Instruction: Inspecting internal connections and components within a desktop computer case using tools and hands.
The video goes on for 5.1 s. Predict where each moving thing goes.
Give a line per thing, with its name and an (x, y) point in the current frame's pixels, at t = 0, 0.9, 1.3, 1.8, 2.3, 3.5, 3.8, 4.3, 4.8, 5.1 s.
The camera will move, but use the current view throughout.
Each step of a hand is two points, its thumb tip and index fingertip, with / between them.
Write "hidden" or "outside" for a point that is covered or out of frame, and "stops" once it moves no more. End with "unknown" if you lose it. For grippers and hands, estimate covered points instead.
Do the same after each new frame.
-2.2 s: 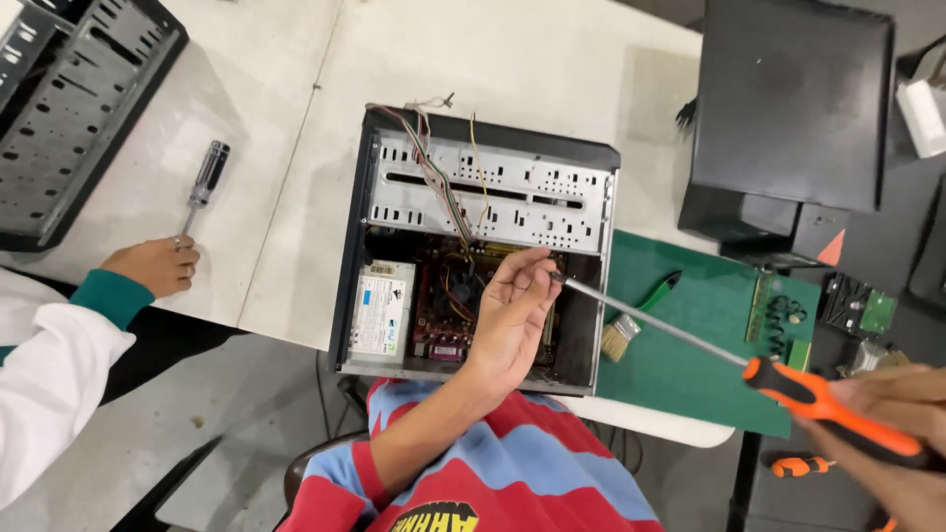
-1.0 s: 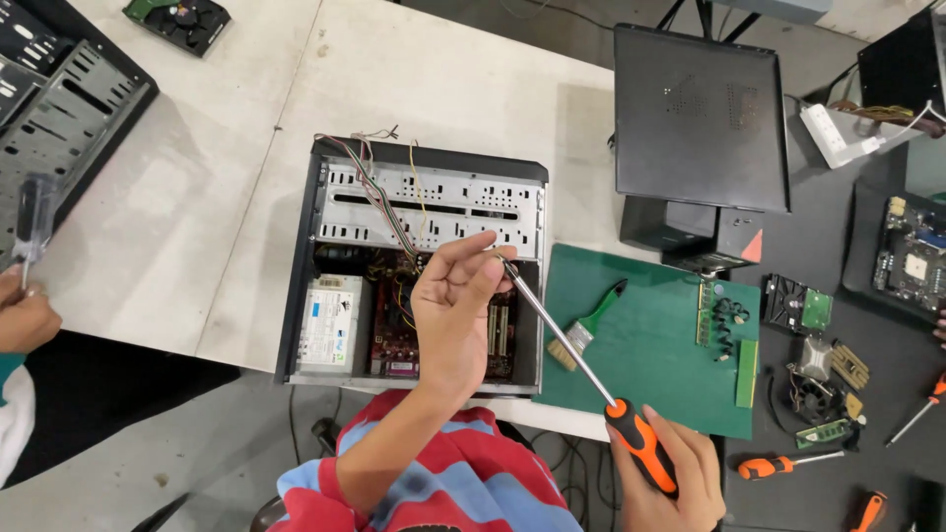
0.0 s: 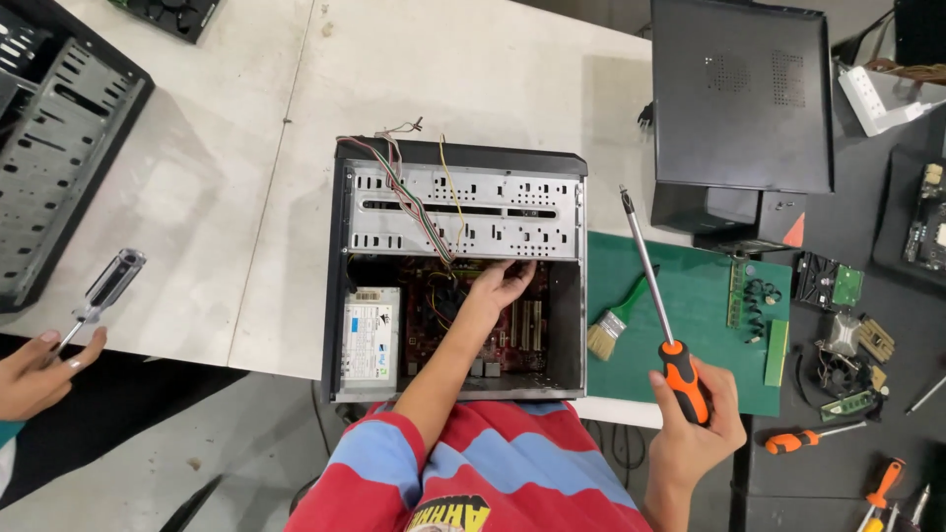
long screwdriver with orange and black handle: (673, 349) (656, 306) (640, 303) (634, 306) (639, 305) (648, 293) (649, 292) (650, 287) (648, 277) (659, 286)
small metal screw: (622, 191) (550, 222) (536, 229) (532, 233) (538, 230) (531, 245) (532, 248) (531, 252) (530, 248) (537, 247)
left hand: (510, 263)/(514, 260) (509, 269)/(508, 267) (510, 272)/(509, 270) (514, 258)/(512, 254) (517, 275)/(519, 271) (519, 276)/(519, 268) (518, 274)/(517, 269) (521, 277)/(519, 268) (524, 279)/(522, 271) (514, 274)/(511, 268)
right hand: (656, 368)/(683, 361) (662, 330)/(680, 304) (649, 326)/(667, 300) (641, 329)/(657, 305) (646, 326)/(663, 305) (663, 317)/(676, 285) (666, 316)/(677, 283) (667, 311)/(676, 277) (669, 292)/(677, 267) (679, 313)/(688, 277)

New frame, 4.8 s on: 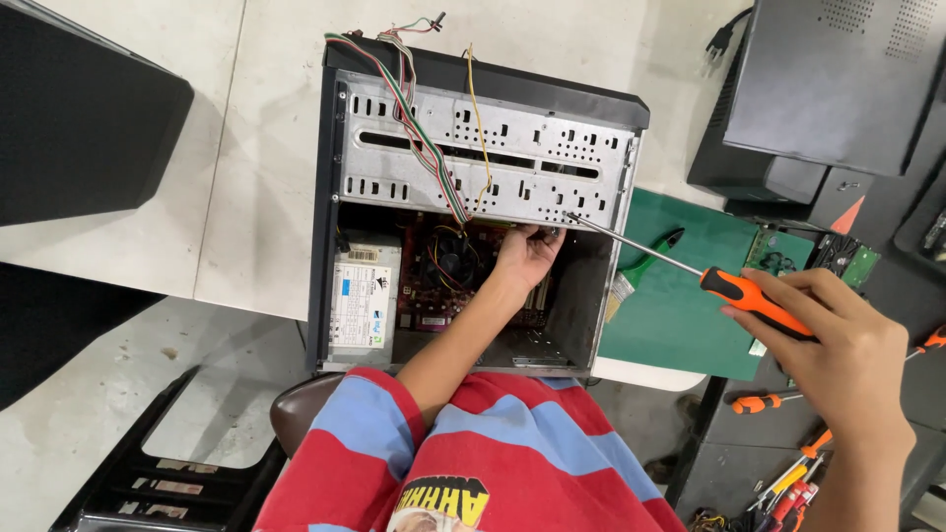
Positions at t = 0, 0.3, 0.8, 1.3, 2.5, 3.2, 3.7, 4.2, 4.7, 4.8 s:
long screwdriver with orange and black handle: (711, 279) (720, 291) (736, 387) (781, 437) (762, 409) (717, 367) (714, 307) (709, 289) stops
small metal screw: (571, 216) (580, 217) (615, 253) (758, 384) (674, 255) (619, 228) (593, 209) (579, 211) stops
left hand: (541, 227)/(540, 218) (531, 220)/(529, 213) (615, 258)/(634, 237) (753, 374)/(759, 375) (531, 193)/(536, 185) (532, 199)/(538, 192) (536, 202)/(540, 194) stops
right hand: (733, 304)/(752, 276) (736, 327)/(758, 288) (738, 416)/(764, 386) (773, 462)/(817, 431) (757, 430)/(790, 412) (710, 391)/(747, 369) (725, 336)/(746, 309) (722, 320)/(743, 289) stops

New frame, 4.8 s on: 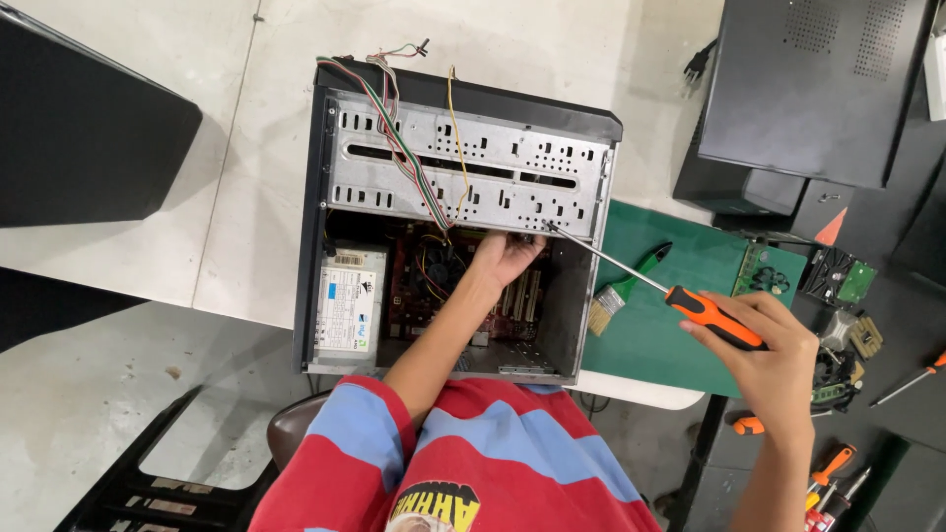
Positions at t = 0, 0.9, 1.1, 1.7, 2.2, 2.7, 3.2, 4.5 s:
long screwdriver with orange and black handle: (676, 297) (681, 300) (680, 307) (709, 394) (710, 423) (697, 451) (690, 484) (700, 441)
small metal screw: (550, 225) (561, 218) (563, 217) (599, 260) (649, 350) (690, 396) (713, 479) (609, 303)
left hand: (518, 217)/(527, 218) (520, 220)/(526, 214) (519, 221)/(525, 214) (600, 289)/(607, 242) (634, 338)/(667, 342) (676, 400)/(683, 323) (715, 495)/(735, 392) (683, 484)/(730, 427)
right hand: (688, 326)/(707, 293) (693, 329)/(709, 300) (689, 337)/(705, 311) (711, 423)/(733, 395) (709, 451)/(738, 420) (687, 475)/(726, 454) (677, 487)/(733, 491) (692, 440)/(724, 437)

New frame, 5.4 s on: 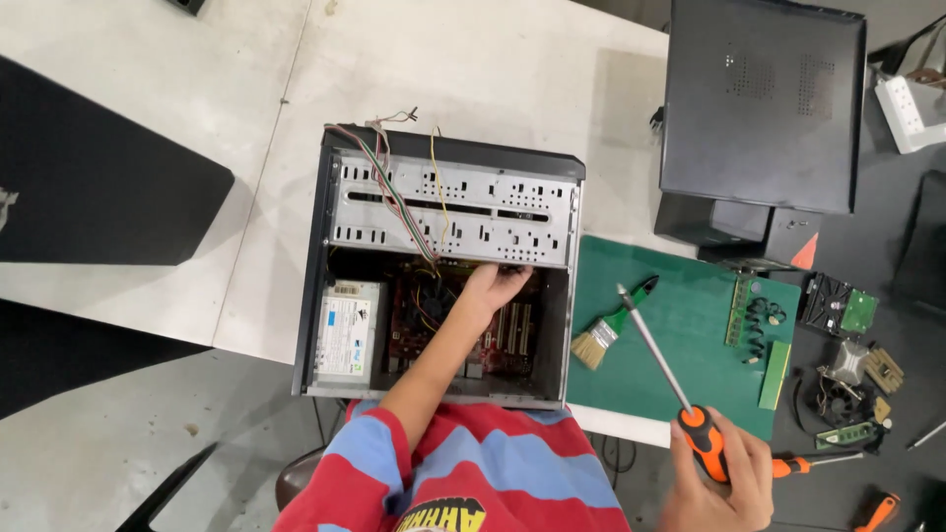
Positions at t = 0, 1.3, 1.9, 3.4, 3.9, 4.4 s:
long screwdriver with orange and black handle: (692, 417) (666, 318) (659, 291) (654, 298) (650, 280) (619, 250)
small metal screw: (621, 290) (550, 238) (537, 239) (532, 255) (528, 250) (519, 243)
left hand: (509, 243)/(514, 238) (517, 266)/(512, 261) stops
right hand: (679, 423)/(708, 412) (676, 332)/(693, 313) (680, 300)/(688, 285) (677, 306)/(680, 291) (685, 277)/(679, 273) (629, 268)/(658, 229)

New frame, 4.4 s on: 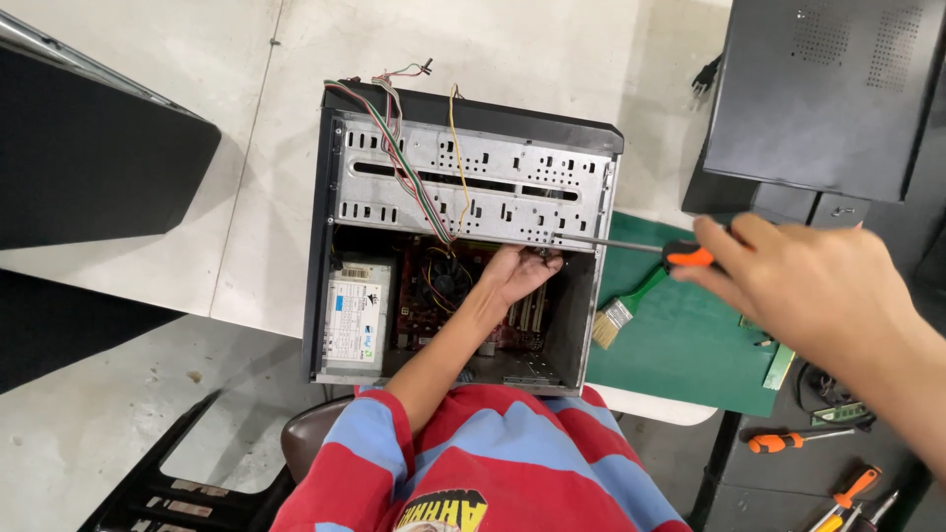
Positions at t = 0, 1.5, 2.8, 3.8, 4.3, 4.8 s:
long screwdriver with orange and black handle: (673, 253) (644, 237) (649, 236) (655, 266) (641, 259) (636, 236)
small metal screw: (556, 235) (538, 251) (535, 254) (540, 250) (537, 253) (532, 253)
right hand: (683, 274)/(722, 232) (705, 277)/(693, 184) (696, 248)/(681, 223) (695, 296)/(684, 265) (692, 297)/(700, 257) (683, 232)/(727, 217)

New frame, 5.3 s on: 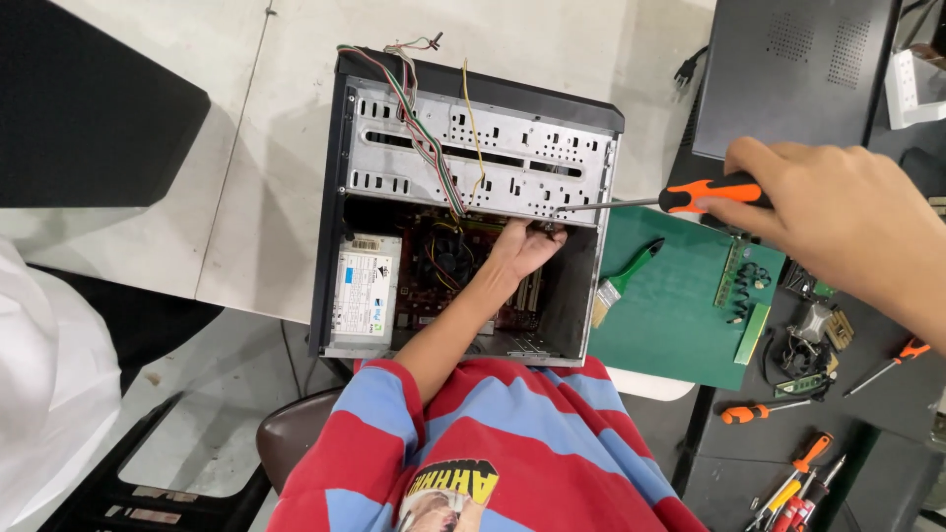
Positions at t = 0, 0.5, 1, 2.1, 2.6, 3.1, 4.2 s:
right hand: (706, 208)/(755, 180) (686, 205)/(708, 151) (701, 245)/(706, 145) (694, 187)/(741, 131) (702, 170)/(770, 146) (710, 163)/(760, 137) (736, 176)/(692, 133)

